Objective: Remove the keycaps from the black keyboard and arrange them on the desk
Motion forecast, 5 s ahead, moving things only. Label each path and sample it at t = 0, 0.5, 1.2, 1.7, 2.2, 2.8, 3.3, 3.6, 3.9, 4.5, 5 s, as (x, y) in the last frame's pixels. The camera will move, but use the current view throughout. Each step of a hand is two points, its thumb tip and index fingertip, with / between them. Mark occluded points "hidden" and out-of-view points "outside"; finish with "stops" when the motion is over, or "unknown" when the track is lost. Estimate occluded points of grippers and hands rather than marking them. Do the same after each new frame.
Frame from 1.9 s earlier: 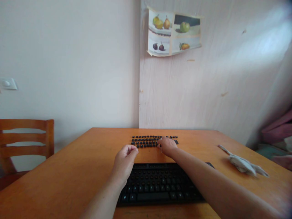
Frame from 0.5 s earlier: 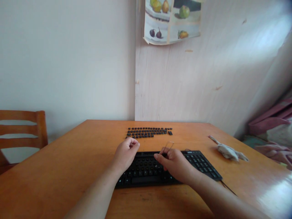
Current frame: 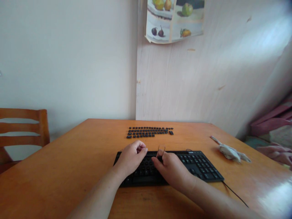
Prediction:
wire keycap puller: (160, 158) (166, 154) (169, 154) (164, 161) (165, 133) (161, 134) (162, 131) (170, 132) (176, 151) (165, 158) (177, 151)
small black keycap: hidden hidden (154, 154) (153, 154) (159, 135) (156, 135) stops
left hand: (147, 149)/(146, 150) (150, 157)/(150, 155) (156, 158)/(155, 153) (155, 156)/(153, 145) (141, 141)/(139, 141) (140, 141)/(139, 142) (140, 141)/(139, 142) (141, 142)/(140, 143) (146, 147)/(145, 148) (150, 152)/(150, 152) (153, 157)/(153, 156)
right hand: (155, 159)/(158, 163) (160, 153)/(163, 160) (160, 152)/(159, 155) (158, 160)/(155, 156) (161, 136)/(160, 135) (158, 136)/(157, 135) (158, 133)/(158, 132) (164, 132)/(161, 135) (166, 154)/(170, 156) (160, 159)/(162, 162) (168, 150)/(171, 156)

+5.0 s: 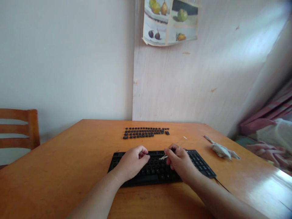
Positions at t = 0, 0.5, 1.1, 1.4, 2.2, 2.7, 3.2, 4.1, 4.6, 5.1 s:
wire keycap puller: (173, 150) (171, 155) (164, 148) (162, 133) (159, 135) (160, 133) (172, 145) (172, 155) (173, 155) (167, 162)
small black keycap: hidden (152, 155) (154, 145) (158, 134) (155, 135) stops
left hand: (150, 156)/(149, 156) (154, 159)/(153, 153) (148, 150)/(145, 143) (140, 143)/(138, 142) (139, 142)/(137, 142) (138, 142)/(137, 142) (144, 147)/(143, 148) (150, 158)/(150, 157) (157, 159)/(157, 155) (156, 161)/(155, 154)
right hand: (164, 150)/(167, 155) (161, 153)/(158, 150) (159, 147)/(155, 144) (160, 135)/(159, 135) (157, 136)/(157, 136) (157, 134)/(157, 133) (163, 147)/(167, 151) (166, 153)/(169, 159) (164, 153)/(164, 159) (160, 161)/(155, 153)

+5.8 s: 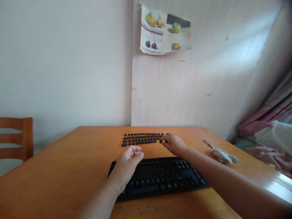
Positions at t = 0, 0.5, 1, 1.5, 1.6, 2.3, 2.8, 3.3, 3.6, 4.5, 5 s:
wire keycap puller: (166, 140) (162, 139) (163, 135) (178, 156) (178, 159) (177, 162) (179, 160) (177, 165) (168, 173) (166, 139) (165, 139)
small black keycap: hidden hidden hidden hidden hidden hidden (158, 161) (156, 162) (155, 164) (162, 141) (161, 140)
left hand: (143, 152)/(142, 150) (142, 150)/(140, 150) (141, 151)/(140, 151) (148, 158)/(147, 159) (149, 160)/(148, 160) (154, 168)/(153, 167) (159, 168)/(158, 163) (158, 165)/(156, 161) (157, 169)/(156, 158) (141, 150)/(141, 151) (141, 151)/(140, 151)
right hand: (163, 143)/(161, 142) (160, 141)/(159, 141) (160, 137)/(160, 137) (170, 159)/(174, 162) (169, 163)/(173, 166) (170, 162)/(173, 168) (170, 158)/(171, 164) (166, 166)/(162, 162) (161, 172)/(155, 165) (164, 142)/(162, 141) (163, 142)/(161, 140)

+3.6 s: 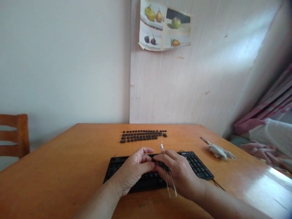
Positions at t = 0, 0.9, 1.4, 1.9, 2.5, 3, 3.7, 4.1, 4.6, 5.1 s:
wire keycap puller: (166, 167) (164, 136) (163, 136) (176, 138) (176, 158) (179, 158) (172, 158) (173, 160) (168, 151) (168, 137)
small black keycap: (153, 159) (160, 138) stops
small black keycap: hidden hidden hidden hidden hidden hidden (156, 159) (154, 159) (159, 148) (165, 137)
left hand: (156, 164)/(154, 154) (140, 147)/(139, 147) (140, 147)/(139, 148) (142, 148)/(141, 149) (148, 155)/(146, 155) (152, 163)/(151, 163) (158, 162)/(157, 156) (157, 163)/(155, 154) (148, 153)/(146, 146) (137, 146)/(137, 145)
right hand: (159, 167)/(153, 160) (162, 139)/(161, 138) (161, 139)/(159, 137) (169, 138)/(167, 140) (169, 160)/(172, 164) (172, 157)/(176, 163) (163, 157)/(164, 166) (163, 157)/(159, 153) (163, 152)/(160, 148) (166, 139)/(165, 138)

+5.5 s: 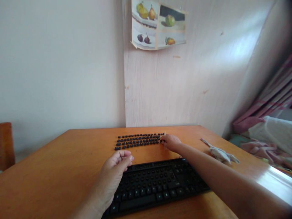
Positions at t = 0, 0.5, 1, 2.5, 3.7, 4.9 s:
wire keycap puller: (166, 141) (165, 141) (165, 141) hidden (205, 142) hidden
left hand: (132, 155)/(132, 155) (132, 156)/(133, 156) (132, 156)/(132, 156) (111, 150)/(109, 153) (116, 154)/(114, 160) (112, 155)/(111, 159)

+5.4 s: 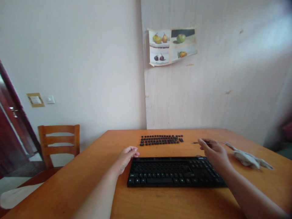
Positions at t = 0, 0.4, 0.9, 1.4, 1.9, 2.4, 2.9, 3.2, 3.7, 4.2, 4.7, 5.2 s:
wire keycap puller: (208, 144) (176, 149) (142, 164) (142, 166) (144, 167) (144, 167) (142, 167) (140, 167) (143, 164) (149, 157) (142, 175) (150, 160)
left hand: (137, 150)/(137, 152) (138, 149)/(138, 152) (139, 150)/(139, 153) (139, 153)/(140, 153) (140, 154)/(142, 155) (140, 154)/(142, 157) (140, 154)/(142, 157) (140, 154)/(142, 157) (140, 154)/(142, 157) (140, 154)/(142, 157) (140, 154)/(142, 156) (140, 151)/(141, 154)
right hand: (199, 141)/(200, 142) (170, 149)/(172, 151) (137, 170)/(138, 171) (136, 172)/(138, 173) (138, 169)/(139, 171) (139, 169)/(140, 171) (136, 171)/(137, 172) (134, 172)/(135, 173) (138, 165)/(140, 168) (143, 158)/(142, 162) (140, 176)/(139, 177) (145, 161)/(146, 165)

